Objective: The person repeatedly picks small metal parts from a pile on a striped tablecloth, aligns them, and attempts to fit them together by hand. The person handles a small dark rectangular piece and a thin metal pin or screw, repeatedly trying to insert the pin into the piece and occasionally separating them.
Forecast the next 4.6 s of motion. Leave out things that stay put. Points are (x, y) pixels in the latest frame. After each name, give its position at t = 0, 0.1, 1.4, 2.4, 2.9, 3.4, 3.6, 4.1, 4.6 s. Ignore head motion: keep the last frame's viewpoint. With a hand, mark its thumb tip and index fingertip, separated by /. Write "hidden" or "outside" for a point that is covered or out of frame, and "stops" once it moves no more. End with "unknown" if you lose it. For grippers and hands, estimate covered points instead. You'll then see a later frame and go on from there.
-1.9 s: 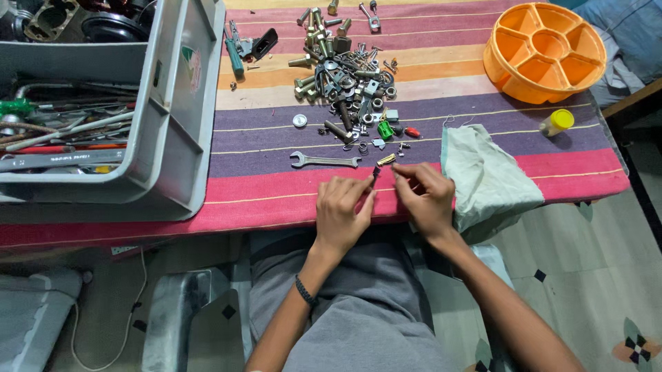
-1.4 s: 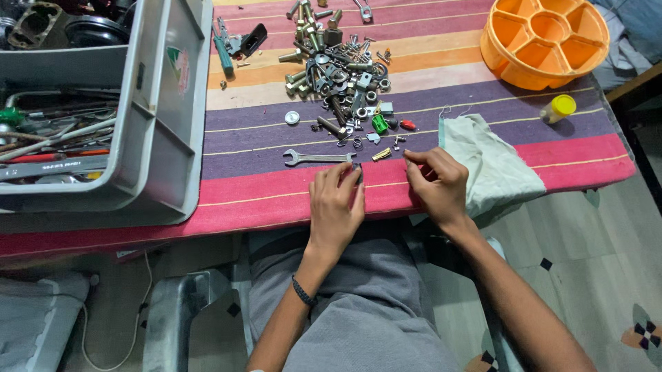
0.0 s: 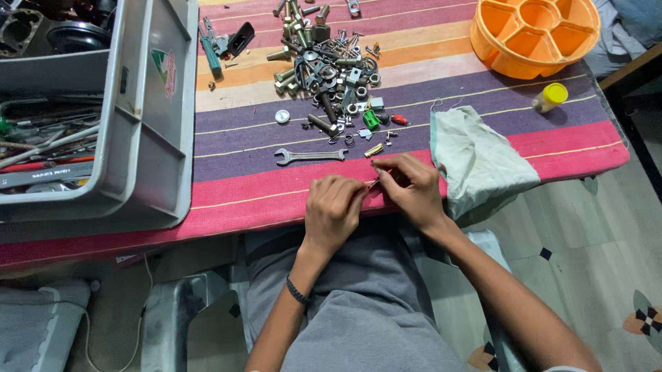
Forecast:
small dark rectangular piece: (371, 187) (374, 188) (353, 183) stops
tiny silver metal pin: (375, 168) (376, 167) (366, 172) (362, 172) (361, 172) (361, 169) (359, 169) (354, 173) (352, 173)
left hand: (367, 192)/(362, 186) (370, 197)/(365, 184) (346, 191)/(350, 185) (341, 178)/(339, 166) (343, 177)/(339, 160) (344, 178)/(349, 166) (346, 181)/(330, 149) (350, 182)/(326, 157) (349, 182)/(326, 160)
right hand: (382, 172)/(377, 160) (383, 171)/(378, 160) (378, 178)/(371, 170) (372, 177)/(366, 169) (372, 178)/(365, 169) (367, 174)/(363, 169) (366, 176)/(365, 172) (360, 178)/(359, 173) (358, 179)/(359, 173)

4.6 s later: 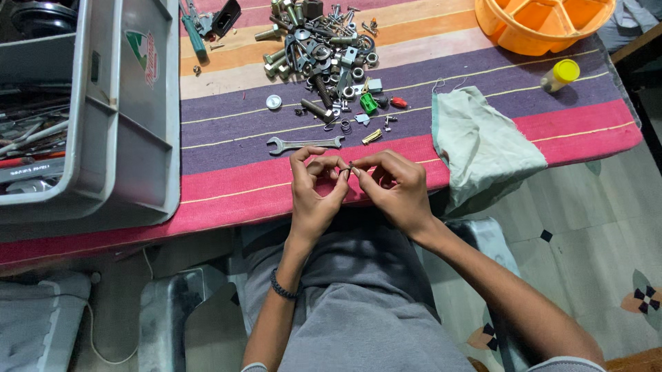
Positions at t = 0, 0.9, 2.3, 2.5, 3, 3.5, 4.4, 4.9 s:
left hand: (348, 173)/(322, 150) (339, 176)/(342, 167) (347, 179)/(344, 169) (346, 179)/(343, 168) (345, 179)/(342, 169) (345, 179)/(342, 169) stops

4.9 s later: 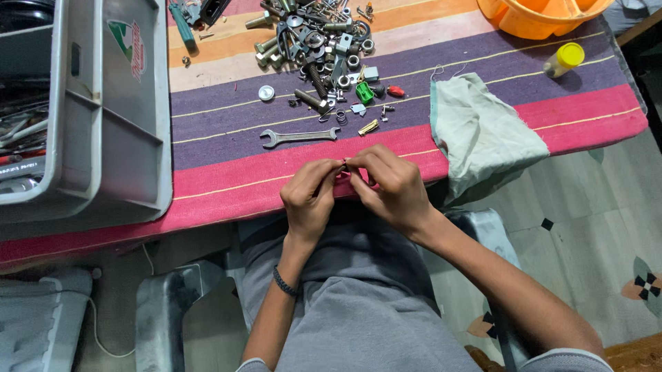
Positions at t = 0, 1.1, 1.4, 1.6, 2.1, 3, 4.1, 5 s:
left hand: (335, 168)/(335, 160) (327, 161)/(325, 142) (334, 164)/(332, 159) (333, 161)/(331, 157) (335, 162)/(339, 152) (340, 163)/(335, 157) (331, 157)/(331, 152) (339, 164)/(338, 153)
right hand: (354, 175)/(352, 164) (358, 161)/(358, 153) (358, 159)/(356, 150) (351, 157)/(350, 151) (353, 156)/(350, 152) (351, 158)/(354, 151) (350, 165)/(353, 158) (354, 158)/(355, 152)

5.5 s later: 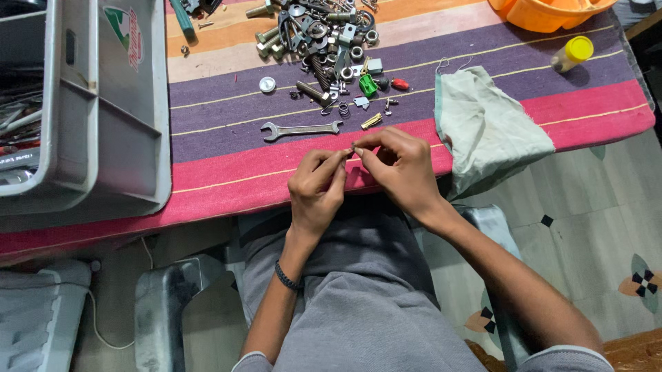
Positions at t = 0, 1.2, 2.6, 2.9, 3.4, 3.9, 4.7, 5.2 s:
tiny silver metal pin: (353, 147) (351, 145) (343, 161) stops
left hand: (341, 163)/(344, 149) (344, 163)/(345, 151) (339, 170)/(336, 158) stops
right hand: (361, 151)/(359, 143) (361, 149)/(357, 143) (351, 169)/(351, 162) (352, 168)/(350, 158) (351, 168)/(358, 162) (354, 163)/(353, 156) (347, 166)/(355, 162) (360, 167)/(355, 159)

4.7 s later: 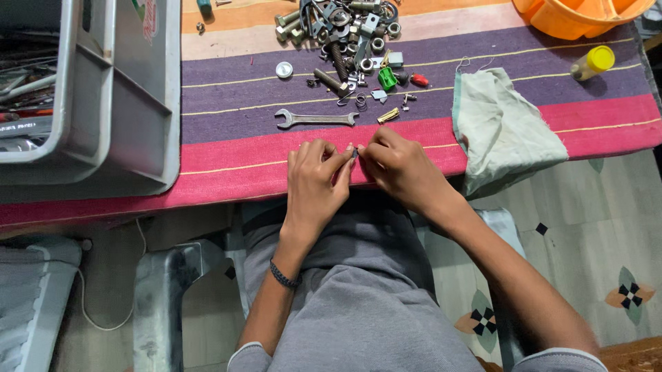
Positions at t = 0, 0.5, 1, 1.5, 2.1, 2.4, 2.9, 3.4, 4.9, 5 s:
small dark rectangular piece: (355, 153) (353, 154) (351, 157) (356, 159) (350, 172) (347, 177) (344, 175) (350, 160) (335, 154) (336, 153)
tiny silver metal pin: (359, 149) (362, 152) (365, 145) (368, 146) (371, 142) (371, 142) (371, 142) hidden (376, 141) (378, 142)
left hand: (352, 163)/(353, 152) (354, 164)/(350, 153) (349, 162)/(346, 154) (349, 163)/(346, 159) (344, 165)/(347, 168) (339, 167)/(348, 174) (338, 163)/(348, 169) (343, 160)/(343, 159) (334, 161)/(332, 150) (334, 159)/(332, 151)
right hand: (361, 159)/(369, 156) (374, 162)/(370, 153) (370, 151)/(371, 141) (367, 157)/(361, 143) (360, 165)/(362, 158) (360, 172)/(358, 166) (362, 171)/(355, 163) (365, 154)/(368, 146) (382, 148)/(384, 135) (391, 150)/(383, 138)

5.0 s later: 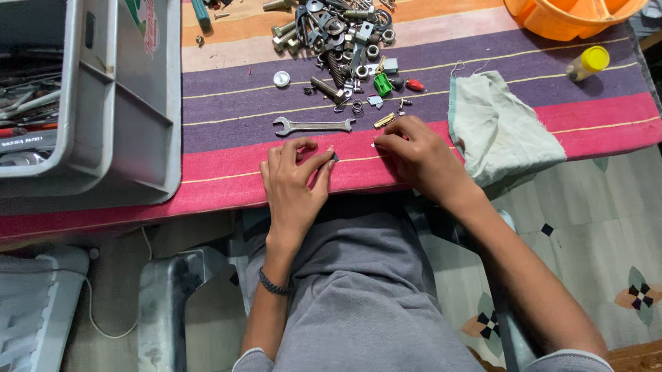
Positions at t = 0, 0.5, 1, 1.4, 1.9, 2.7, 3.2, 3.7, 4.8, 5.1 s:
small dark rectangular piece: (334, 157) (334, 157) (333, 157) (333, 158) (334, 158) (333, 161) (331, 160) (333, 161) (328, 172) (340, 175)
tiny silver metal pin: (374, 145) (387, 133) (399, 122) (392, 128) (379, 141) (336, 160) (334, 156) (335, 158) (343, 169) (341, 164)
left hand: (332, 163)/(330, 155) (332, 164)/(330, 154) (331, 163)/(330, 153) (331, 164)/(329, 153) (331, 165)/(328, 154) (329, 166)/(328, 159) (329, 166)/(328, 157) (328, 166)/(328, 157) (327, 183)/(325, 171) (336, 175)/(332, 169)
right hand: (388, 153)/(380, 141) (380, 140)/(383, 132) (404, 124)/(402, 127) (397, 129)/(397, 128) (383, 145)/(384, 136) (343, 167)/(342, 157) (342, 167)/(340, 157) (345, 169)/(338, 158) (351, 178)/(347, 169) (348, 172)/(345, 161)

